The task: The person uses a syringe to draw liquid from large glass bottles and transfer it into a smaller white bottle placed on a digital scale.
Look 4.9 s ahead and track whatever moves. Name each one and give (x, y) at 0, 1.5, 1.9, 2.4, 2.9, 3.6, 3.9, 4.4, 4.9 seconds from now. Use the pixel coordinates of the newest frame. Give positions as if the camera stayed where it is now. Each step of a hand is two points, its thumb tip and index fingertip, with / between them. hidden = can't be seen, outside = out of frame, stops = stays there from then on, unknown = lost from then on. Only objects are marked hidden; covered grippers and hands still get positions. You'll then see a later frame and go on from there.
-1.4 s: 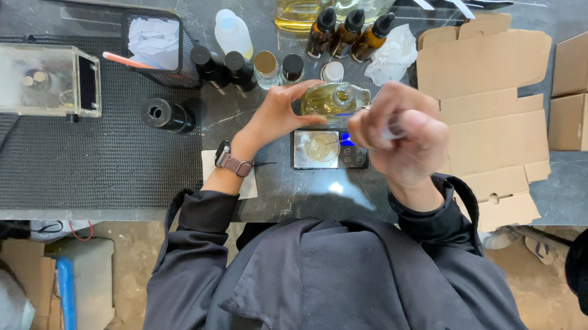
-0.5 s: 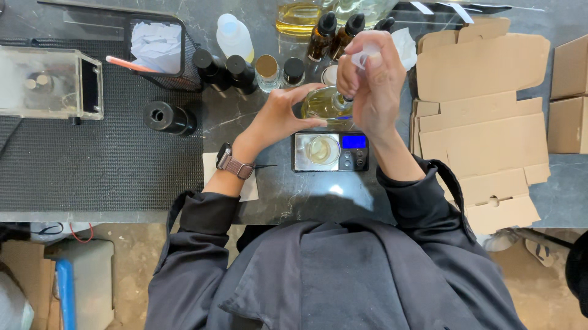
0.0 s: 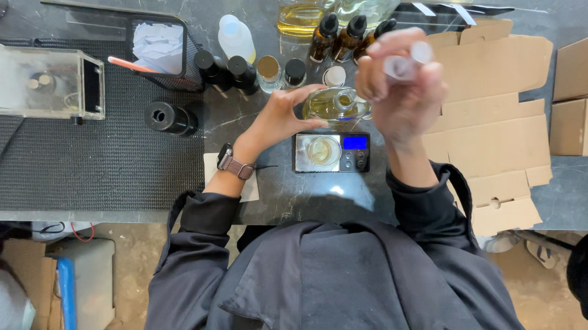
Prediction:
clear plastic syringe with needle: (386, 76) (542, 105) (421, 93) (421, 93) hidden hidden hidden hidden hidden
silver screw cap: (366, 112) (366, 112) (366, 112) (366, 112) (371, 111) (368, 90) (358, 98) (343, 99) (343, 101)
right hand: (433, 66)/(375, 61) (560, 199)/(568, 143) (407, 140)/(399, 145) (400, 139)/(388, 138) (365, 120)/(370, 96) (370, 101)/(366, 75) (364, 103)/(350, 84) (354, 105)/(333, 95) (343, 115)/(352, 102)

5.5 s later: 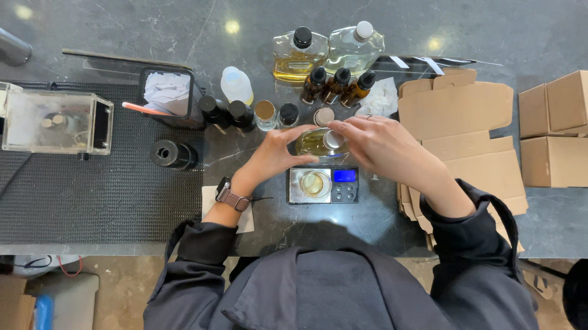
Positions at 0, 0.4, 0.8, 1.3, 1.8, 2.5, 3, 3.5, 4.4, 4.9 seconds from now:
large glass bottle of yellow liquid: (319, 143) (319, 143) (319, 143) (319, 143) (319, 143) (319, 143) (319, 143) (329, 143) (248, 34) (238, 36)
silver screw cap: (333, 139) (334, 139) (334, 139) (332, 140) (333, 140) (331, 140) (335, 139) (338, 139) (262, 11) (241, 23)
left hand: (317, 161)/(317, 129) (317, 161)/(317, 129) (318, 160)/(318, 129) (319, 161)/(317, 127) (318, 161)/(318, 129) (318, 161)/(317, 128) (318, 160)/(319, 128) (321, 160)/(323, 127) (224, 69)/(226, 3) (221, 53)/(213, 23)
right hand: (353, 140)/(333, 128) (330, 150)/(344, 137) (325, 157)/(336, 133) (329, 156)/(318, 131) (325, 153)/(332, 131) (330, 146)/(323, 136) (346, 165)/(342, 117) (341, 163)/(341, 125) (273, 73)/(270, 12) (256, 59)/(256, 18)

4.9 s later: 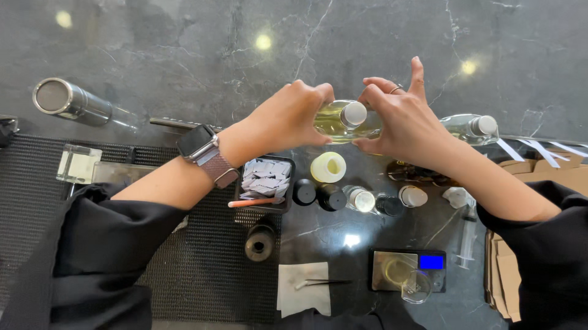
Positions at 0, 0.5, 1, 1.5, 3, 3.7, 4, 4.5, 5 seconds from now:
large glass bottle of yellow liquid: (345, 123) (339, 133) (334, 133) stops
silver screw cap: (354, 114) (347, 128) stops
large glass bottle of clear liquid: (467, 130) (467, 130) (467, 130) (467, 130) (560, 220) (425, 242) (424, 243) stops
silver-white screw cap: (485, 126) (485, 126) (485, 126) (485, 126) outside (443, 249) (442, 252) (462, 275) (458, 277)
left hand: (327, 142)/(323, 111) (323, 149)/(320, 122) (321, 137)/(333, 88) (421, 150)/(438, 123) (516, 234)/(516, 207) (404, 261)/(405, 234) (403, 260)/(407, 232) (417, 273)/(421, 236) (420, 273)/(418, 233)
right hand: (358, 144)/(368, 106) (356, 152)/(365, 120) (417, 123)/(429, 71) (510, 151)/(511, 128) (587, 247)/outside (439, 266)/(445, 231) (438, 268)/(444, 233) (432, 266)/(443, 244) (442, 266)/(441, 261)

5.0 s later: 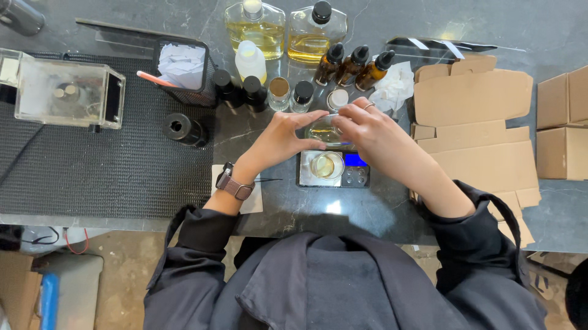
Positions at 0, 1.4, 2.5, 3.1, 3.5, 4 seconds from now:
clear plastic syringe with needle: (390, 141) (390, 141) (390, 141) (390, 141) (391, 141) (541, 121)
silver-white screw cap: (341, 125) (342, 122) (377, 118) (368, 122) stops
right hand: (341, 133)/(339, 128) (342, 139)/(344, 129) (372, 126)/(377, 116) (398, 137)/(388, 136) (398, 159)/(387, 156) outside/(586, 127)

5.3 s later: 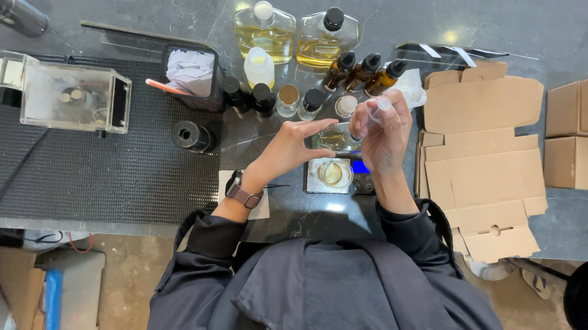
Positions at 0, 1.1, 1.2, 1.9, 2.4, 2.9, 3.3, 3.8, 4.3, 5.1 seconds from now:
clear plastic syringe with needle: (370, 121) (379, 116) (379, 115) (449, 129) (411, 133) (400, 134) (394, 139) (478, 141) (397, 117) (373, 118)
right hand: (388, 108)/(371, 105) (403, 103)/(372, 114) (406, 100)/(371, 113) (541, 115)/(449, 142) (453, 106)/(406, 142) (425, 114)/(400, 143) (410, 120)/(397, 143) (549, 122)/(539, 143) (434, 101)/(402, 117) (388, 103)/(370, 108)

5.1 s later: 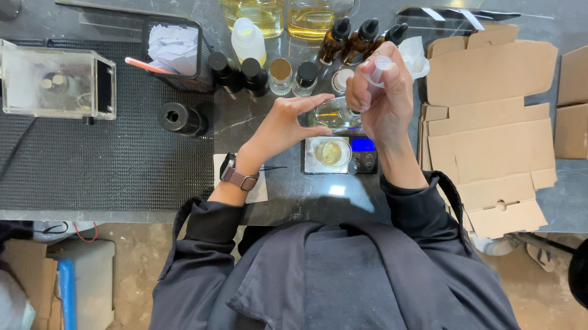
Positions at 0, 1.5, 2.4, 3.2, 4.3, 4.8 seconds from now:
clear plastic syringe with needle: (370, 84) (458, 117) (400, 123) (425, 124) (371, 87) (370, 87)
right hand: (386, 66)/(367, 74) (576, 115)/(451, 139) (432, 112)/(392, 138) (462, 121)/(441, 129) (386, 72)/(364, 78) (389, 76)/(369, 80)

